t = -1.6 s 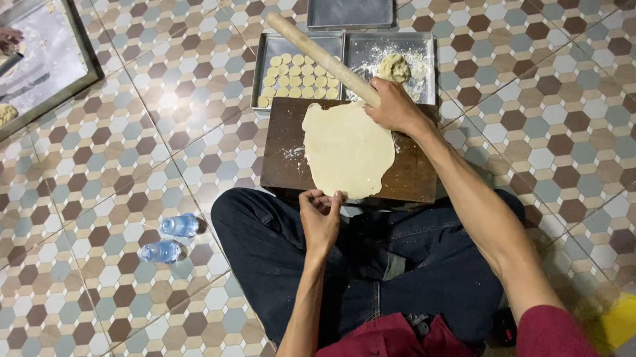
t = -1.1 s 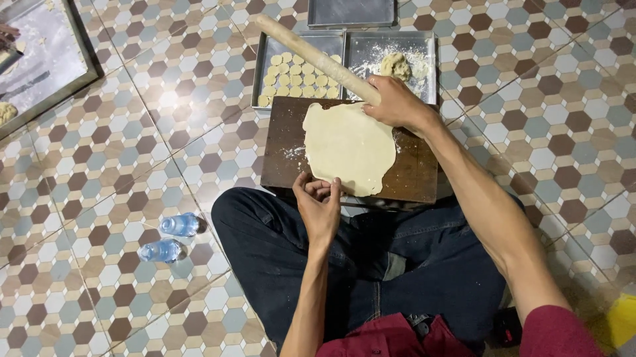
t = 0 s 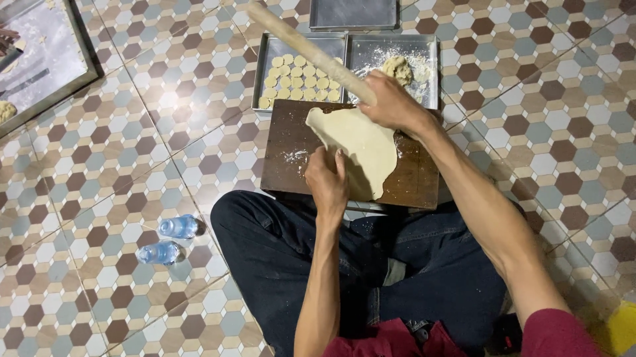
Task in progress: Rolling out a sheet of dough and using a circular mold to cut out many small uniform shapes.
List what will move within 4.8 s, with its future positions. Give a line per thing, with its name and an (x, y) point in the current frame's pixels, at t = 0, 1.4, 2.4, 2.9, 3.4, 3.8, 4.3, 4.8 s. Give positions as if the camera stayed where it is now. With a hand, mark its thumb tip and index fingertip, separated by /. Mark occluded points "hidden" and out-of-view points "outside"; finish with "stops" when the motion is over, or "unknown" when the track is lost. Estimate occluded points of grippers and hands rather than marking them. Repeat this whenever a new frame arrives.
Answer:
wooden rolling pin: (338, 72) (311, 97) (407, 43) (469, 10) (378, 93) (346, 152) (400, 116) (414, 118)
flat sheet of dough: (358, 149) (365, 155) (372, 132) (380, 61) (353, 132) (356, 144) (356, 149) (356, 151)
left hand: (338, 152)/(332, 150) (347, 163)/(341, 165) (364, 150)/(357, 153) (352, 54)/(350, 55) (321, 154)/(321, 151) (314, 164)/(313, 164) (379, 180)/(366, 144) (390, 184)/(367, 140)
right hand: (364, 106)/(361, 92) (342, 132)/(349, 125) (395, 86)/(389, 74) (434, 27)/(439, 2) (396, 162)/(398, 156) (387, 184)/(375, 172) (417, 168)/(421, 164) (423, 157)/(432, 152)

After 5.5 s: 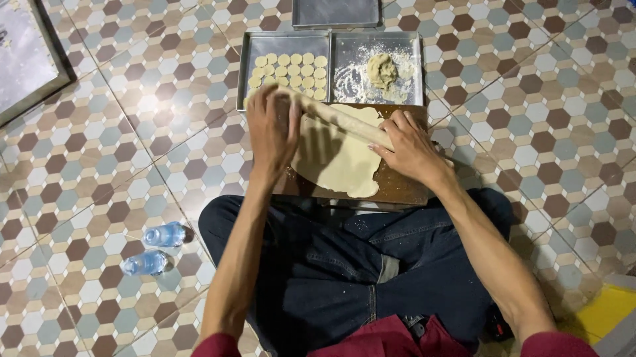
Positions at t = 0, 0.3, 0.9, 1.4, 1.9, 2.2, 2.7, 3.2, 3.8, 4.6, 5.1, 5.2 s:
wooden rolling pin: (358, 127) (355, 132) (348, 148) (345, 176) (343, 172) (346, 144) (345, 120) (342, 121) (345, 119) (359, 104) (324, 124) (322, 128)
left hand: (298, 103)/(289, 96) (358, 76)/(345, 77) (358, 118)/(333, 89) (345, 177)/(325, 138) (342, 156)/(326, 122) (352, 101)/(333, 66) (355, 51)/(334, 25) (346, 44)/(334, 32) (343, 38)/(333, 40) (307, 3)/outside (293, 64)/(288, 73) (304, 80)/(298, 87)
right hand: (378, 144)/(383, 131) (389, 112)/(392, 114) (376, 132)/(399, 106) (362, 197)/(386, 158) (372, 169)/(393, 138) (386, 103)/(414, 77) (393, 53)/(420, 27) (387, 56)/(411, 30) (385, 60)/(386, 68) (384, 101)/(382, 105) (344, 132)/(347, 117) (342, 137)/(348, 122)

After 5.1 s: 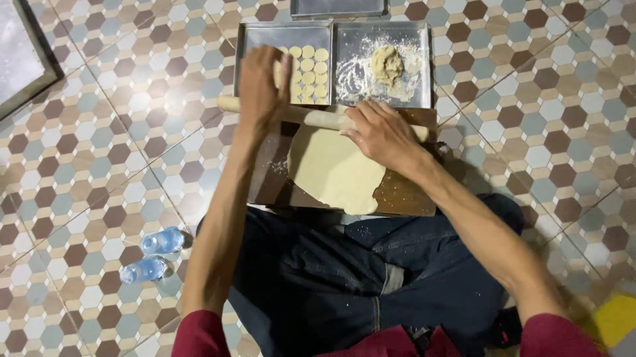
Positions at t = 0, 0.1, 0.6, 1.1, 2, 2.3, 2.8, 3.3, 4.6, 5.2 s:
wooden rolling pin: (324, 119) (322, 123) (313, 129) (311, 145) (303, 198) (302, 197) (300, 188) (394, 108) (301, 87) (364, 55)
flat sheet of dough: (336, 162) (336, 162) (336, 162) (336, 162) (336, 162) (336, 162) (336, 162) (341, 156) (356, 167) (366, 149)
left hand: (290, 55)/(284, 64) (302, 71)/(295, 77) (312, 64)/(297, 74) (310, 109)/(292, 83) (288, 219)/(276, 181) (275, 216)/(277, 186) (270, 191)/(275, 179) (321, 171)/(283, 161) (317, 141)/(317, 135) (355, 132)/(353, 126)
right hand: (346, 127)/(350, 111) (343, 132)/(350, 116) (334, 96)/(344, 83) (317, 140)/(348, 101) (305, 244)/(327, 201) (317, 232)/(327, 201) (338, 199)/(327, 185) (411, 145)/(416, 127) (322, 133)/(328, 124) (385, 124)/(399, 110)

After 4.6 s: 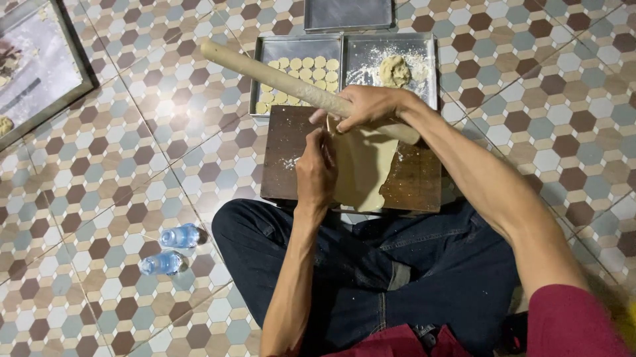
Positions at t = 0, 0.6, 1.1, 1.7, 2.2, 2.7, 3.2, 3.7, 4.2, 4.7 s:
wooden rolling pin: (313, 94) (368, 63) (362, 73) (380, 99) (380, 130) (392, 124) (398, 121) (428, 140) (400, 144) (354, 181)
flat sheet of dough: (362, 164) (369, 141) (364, 151) (354, 149) (348, 144) (350, 143) (348, 143) (360, 156) (360, 160) (359, 165)
left hand: (327, 142)/(327, 136) (360, 127)/(358, 120) (345, 102)/(345, 91) (313, 131)/(288, 129) (326, 152)/(301, 154) (322, 152)/(305, 154) (316, 148)/(311, 155) (327, 166)/(318, 172) (318, 171)/(294, 169) (317, 164)/(311, 163)
right hand: (332, 136)/(338, 129) (389, 125)/(402, 112) (379, 118)/(391, 115) (401, 138)/(410, 128) (387, 163)/(402, 157) (387, 160)/(402, 155) (391, 155)/(402, 154) (407, 176)/(420, 175) (401, 165)/(414, 165) (360, 184)/(366, 172)

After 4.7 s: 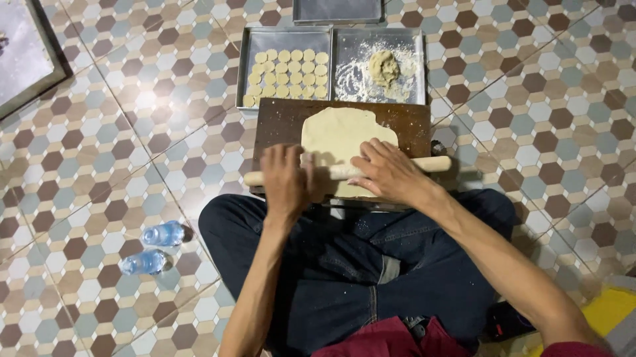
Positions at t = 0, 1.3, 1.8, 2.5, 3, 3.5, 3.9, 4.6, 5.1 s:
wooden rolling pin: (348, 172) hidden hidden (343, 68) (415, 44) (467, 116) (463, 129) (456, 130) (456, 130)
round fluted metal cutter: (437, 148) (437, 148) (437, 148) (437, 148) (437, 148) (437, 148) (437, 148) (434, 157) (451, 142)

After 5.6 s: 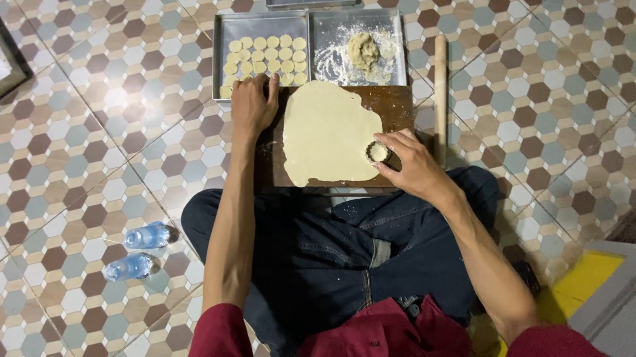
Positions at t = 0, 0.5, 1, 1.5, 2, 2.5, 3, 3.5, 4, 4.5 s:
round fluted metal cutter: (378, 152) (375, 152) (375, 152) (375, 152) (375, 152) (379, 149) (380, 148) (403, 115) (401, 109) (371, 126)
small cut dough disc: hidden hidden hidden hidden (378, 149) (379, 150) (381, 149) (404, 116) (400, 113) (402, 109)
right hand: (377, 162)/(371, 136) (349, 101)/(351, 87) (329, 127)/(335, 88) (333, 113)/(352, 74) (380, 111)/(377, 105) (374, 159)/(381, 139) (377, 160)/(381, 135) (399, 124)/(408, 112) (401, 117)/(405, 100) (373, 138)/(375, 110)

